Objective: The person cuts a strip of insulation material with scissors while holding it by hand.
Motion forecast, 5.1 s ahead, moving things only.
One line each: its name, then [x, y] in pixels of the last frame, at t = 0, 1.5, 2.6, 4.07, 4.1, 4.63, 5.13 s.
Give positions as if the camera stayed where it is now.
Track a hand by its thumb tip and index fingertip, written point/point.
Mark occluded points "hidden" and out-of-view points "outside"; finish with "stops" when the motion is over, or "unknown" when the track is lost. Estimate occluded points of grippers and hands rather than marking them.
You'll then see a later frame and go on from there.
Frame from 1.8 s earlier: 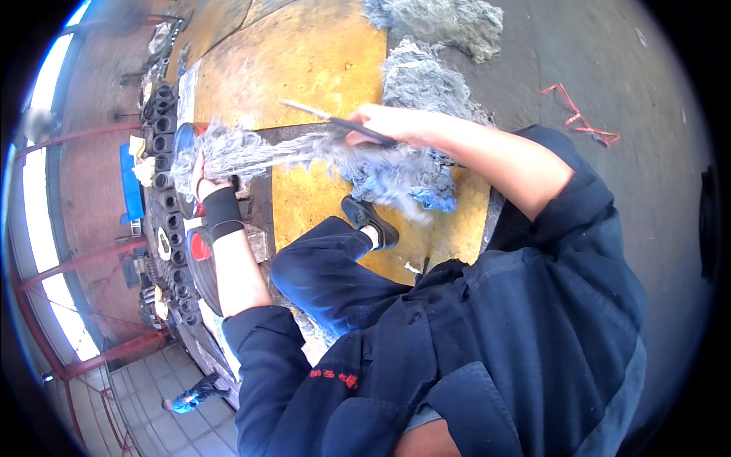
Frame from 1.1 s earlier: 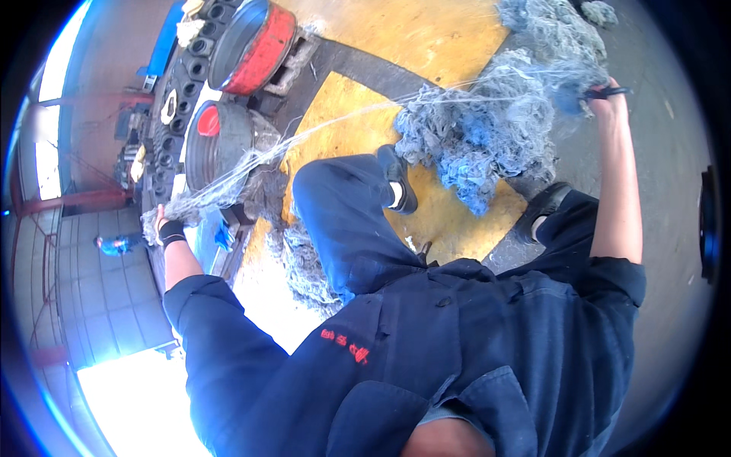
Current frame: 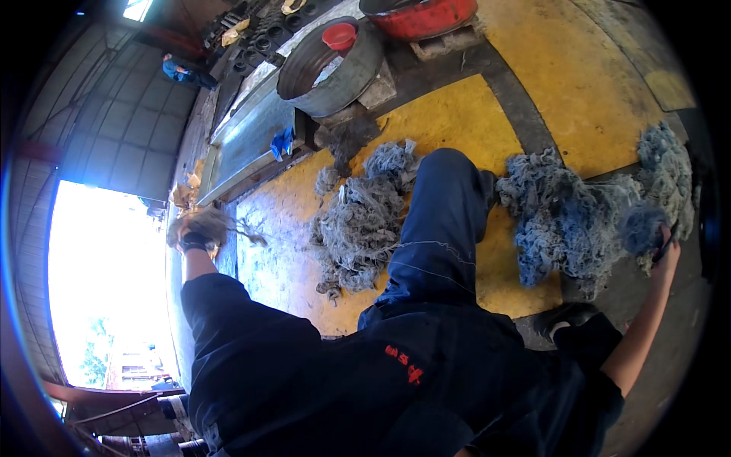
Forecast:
black-handled scissors: [662, 242] [661, 241] [674, 244] [668, 243] [669, 242] [679, 264] [682, 249]
tangled grey-blue fiber bundle: [583, 223] [588, 223] [596, 239] [594, 229] [588, 224] [588, 224] [593, 227]
left hand: [204, 224]/[202, 226] [301, 204]/[305, 202] [462, 288]/[471, 273] [597, 178]/[600, 179] [592, 180]/[595, 181] [583, 261]/[593, 261] [580, 252]/[594, 255]
right hand: [667, 227]/[665, 227] [668, 223]/[664, 220] [681, 223]/[677, 224] [677, 221]/[672, 225] [682, 226]/[678, 226] [688, 240]/[684, 238] [683, 237]/[679, 235]

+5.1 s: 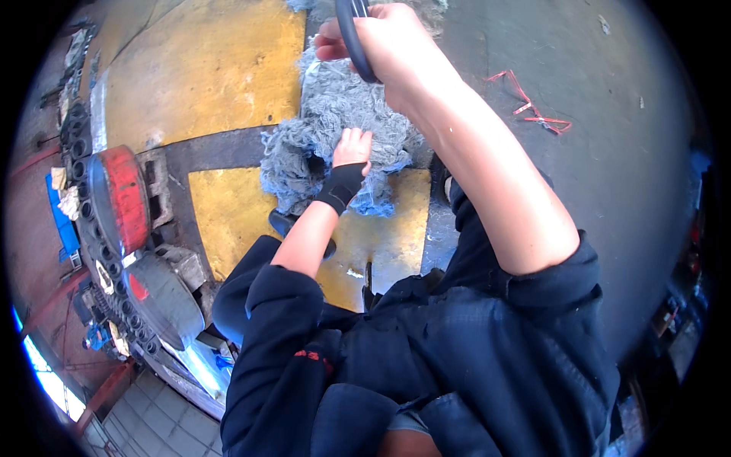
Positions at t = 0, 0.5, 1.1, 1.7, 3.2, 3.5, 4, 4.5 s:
black-handled scissors: [354, 29] [306, 29] [262, 83] outside outside outside [271, 19] [304, 9]
tangled grey-blue fiber bundle: [337, 131] [278, 150] [245, 173] [312, 127] [285, 135] [303, 132] [288, 137] [276, 145]
left hand: [363, 155]/[371, 135] [157, 163]/[154, 133] [180, 181]/[168, 149] [256, 168]/[249, 160] [211, 195]/[204, 181] [227, 197]/[224, 180] [296, 168]/[286, 130] [255, 176]/[246, 145]
right hand: [331, 26]/[325, 38] [283, 64]/[308, 53] [238, 140]/[250, 89] outside [363, 14]/outside outside [259, 75]/[261, 37] [288, 41]/[292, 21]

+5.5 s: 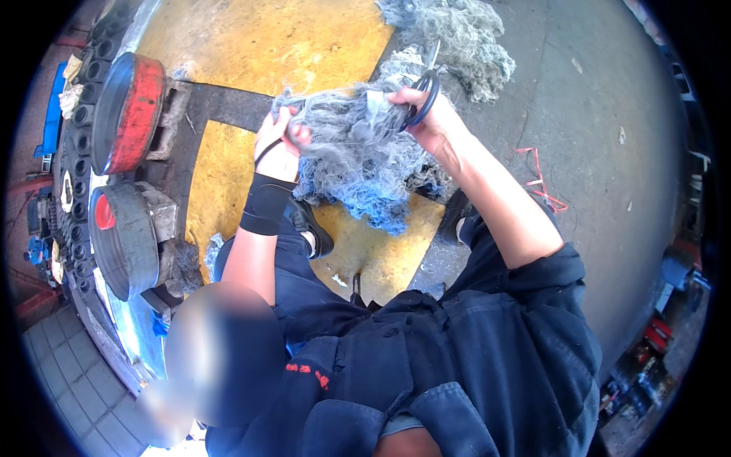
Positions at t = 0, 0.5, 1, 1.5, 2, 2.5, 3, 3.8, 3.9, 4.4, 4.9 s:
black-handled scissors: [425, 86] [527, 61] [528, 55] [446, 59] [389, 81] [386, 70] [521, 66] [332, 78] [327, 85] [402, 67] [436, 60]
tangled grey-blue fiber bundle: [354, 131] [369, 119] [389, 138] [401, 141] [367, 148] [354, 145] [359, 143] [337, 150] [333, 150] [342, 143] [381, 142]
left hand: [281, 108]/[292, 109] [219, 127]/[227, 127] [266, 123]/[251, 122] [382, 101]/[373, 88] [286, 83]/[308, 90] [220, 96]/[231, 102] [185, 124]/[202, 119] [260, 106]/[270, 83] [265, 109]/[275, 81] [231, 113]/[240, 110] [284, 115]/[251, 103]
right hand: [396, 93]/[400, 93] [504, 59]/[503, 58] [499, 43]/[497, 40] [418, 62]/[423, 60] [366, 118]/[393, 106] [389, 92]/[402, 87] [506, 64]/[504, 66] [332, 117]/[353, 98] [337, 115]/[351, 99] [395, 101]/[406, 82] [435, 88]/[443, 72]

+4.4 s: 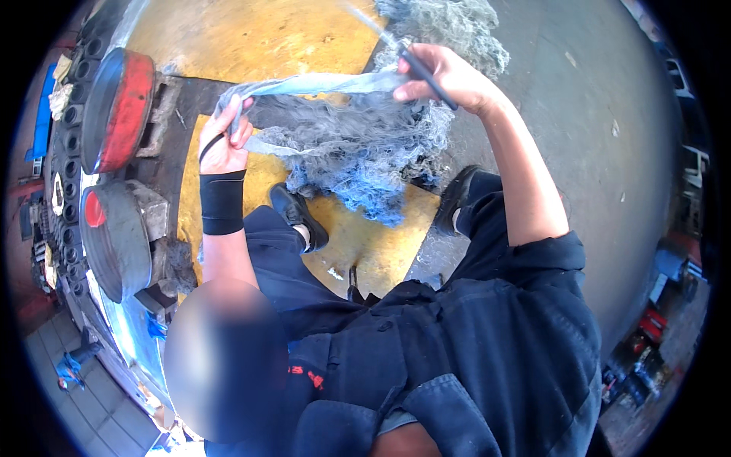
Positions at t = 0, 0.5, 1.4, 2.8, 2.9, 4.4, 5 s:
black-handled scissors: [405, 55] [438, 49] [383, 79] [434, 66] [436, 68] [295, 81] [484, 23]
tangled grey-blue fiber bundle: [343, 131] [381, 131] [408, 163] [371, 124] [366, 124] [285, 85] [428, 121]
left hand: [228, 101]/[236, 98] [282, 104]/[247, 92] [354, 106]/[351, 109] [89, 110]/[103, 108] [82, 112]/[96, 108] unknown
right hand: [398, 89]/[409, 70] [438, 77]/[445, 62] [391, 125]/[392, 89] [450, 82]/[450, 74] [452, 82]/[452, 74] [296, 109]/[314, 96] [489, 47]/[499, 42]

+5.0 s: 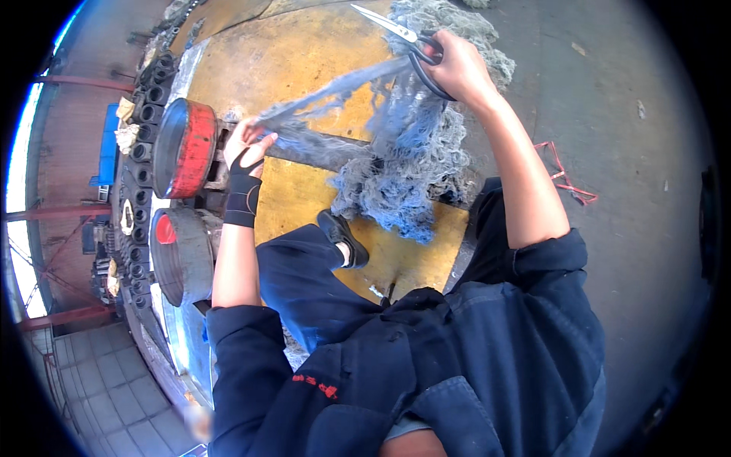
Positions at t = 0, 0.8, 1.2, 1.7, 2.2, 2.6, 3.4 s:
black-handled scissors: [411, 40] [352, 118] [365, 99] [358, 95] [373, 82] [349, 166] [336, 157]
tangled grey-blue fiber bundle: [400, 131] [370, 173] [370, 161] [367, 161] [366, 162] [364, 156] [359, 152]
left hand: [274, 133]/[260, 116] [371, 162]/[372, 134] [351, 153]/[353, 138] [343, 144]/[349, 140] [326, 148]/[333, 155] [306, 149]/[314, 152] [315, 148]/[321, 147]
right hand: [420, 57]/[433, 50] [364, 126]/[371, 114] [380, 114]/[384, 100] [367, 114]/[376, 105] [360, 101]/[375, 103] [335, 166]/[363, 197] [323, 155]/[346, 186]

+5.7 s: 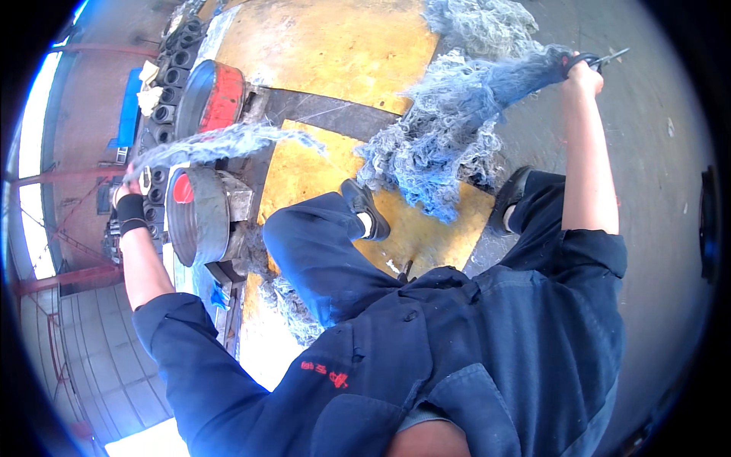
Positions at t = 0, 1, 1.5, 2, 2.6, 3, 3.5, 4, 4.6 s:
black-handled scissors: [592, 62] [556, 42] [486, 37] [442, 48] [435, 33] [393, 66] [429, 41] [495, 44] [373, 49]
tangled grey-blue fiber bundle: [451, 120] [431, 140] [419, 146] [454, 123] [432, 132] [420, 126] [407, 101] [390, 111] [398, 130]
narrow grey fiber strip: [217, 143] [183, 330] hidden hidden hidden hidden hidden hidden hidden
left hand: [135, 168]/[132, 173] [146, 358]/[147, 356] [188, 283]/[188, 286] [449, 148]/[452, 143] [391, 118]/[385, 113] [363, 64]/[360, 71] [287, 29]/[287, 41] [223, 48]/[233, 45] [300, 35]/[307, 42]
right hand: [577, 55]/[581, 62] [542, 28]/[544, 29] [473, 33]/[478, 34] [424, 44]/[428, 38] [437, 52]/[444, 54] [393, 88]/[404, 84] [435, 58]/[447, 60] [494, 60]/[502, 58] [363, 84]/[379, 67]

